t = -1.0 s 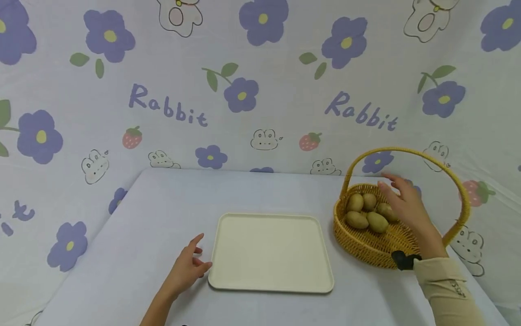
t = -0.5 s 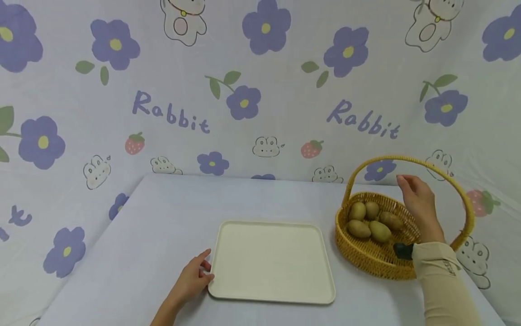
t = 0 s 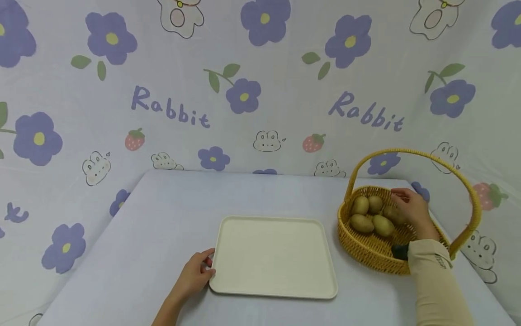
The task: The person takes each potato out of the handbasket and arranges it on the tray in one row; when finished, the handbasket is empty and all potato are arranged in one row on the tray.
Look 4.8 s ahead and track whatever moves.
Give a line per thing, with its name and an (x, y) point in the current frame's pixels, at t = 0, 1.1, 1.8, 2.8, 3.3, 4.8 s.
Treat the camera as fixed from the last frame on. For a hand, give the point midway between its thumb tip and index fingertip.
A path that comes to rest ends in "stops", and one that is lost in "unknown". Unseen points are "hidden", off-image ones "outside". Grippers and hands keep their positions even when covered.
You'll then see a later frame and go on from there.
brown potato: (394, 215) (387, 195) (256, 225) (227, 223) stops
right hand: (385, 189) (370, 191) (258, 218) (239, 208) (288, 187) (371, 209)

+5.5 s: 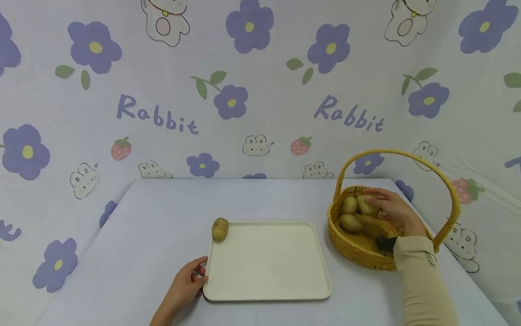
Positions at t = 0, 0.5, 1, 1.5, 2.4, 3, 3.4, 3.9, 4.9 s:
yellow-green potato: (368, 206) (333, 205) (275, 216) (239, 231) stops
right hand: (357, 193) (327, 191) (275, 208) (243, 222) (245, 221) (264, 205) (312, 190) (355, 178) (343, 215)

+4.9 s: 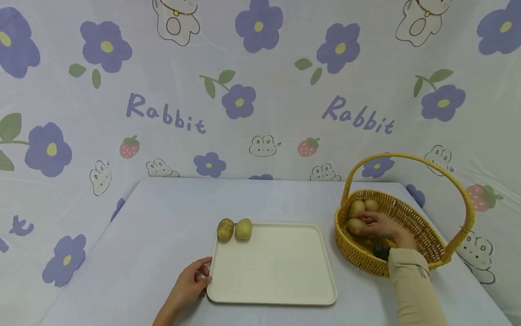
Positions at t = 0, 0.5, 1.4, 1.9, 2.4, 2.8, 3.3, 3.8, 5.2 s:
tan potato: (357, 226) (352, 205) (266, 231) stops
tan potato: (357, 208) (357, 208) (357, 208) (357, 208) (357, 208) (357, 208) (357, 208) (357, 208) (343, 203)
right hand: (351, 218) (347, 199) (267, 220) (267, 222) (272, 217) (307, 193) (354, 185) (362, 185) (335, 199)

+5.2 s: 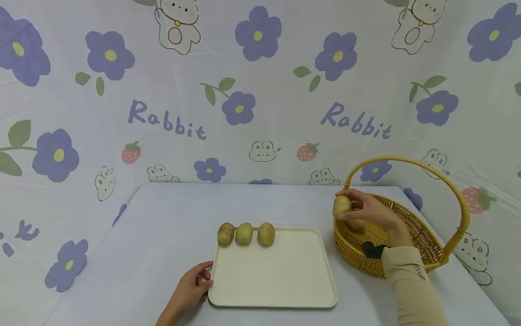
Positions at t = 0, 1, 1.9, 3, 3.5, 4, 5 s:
tan potato: (342, 206) (289, 236) stops
right hand: (334, 202) (289, 227) (336, 190) (354, 213) (354, 220) (357, 214) unknown

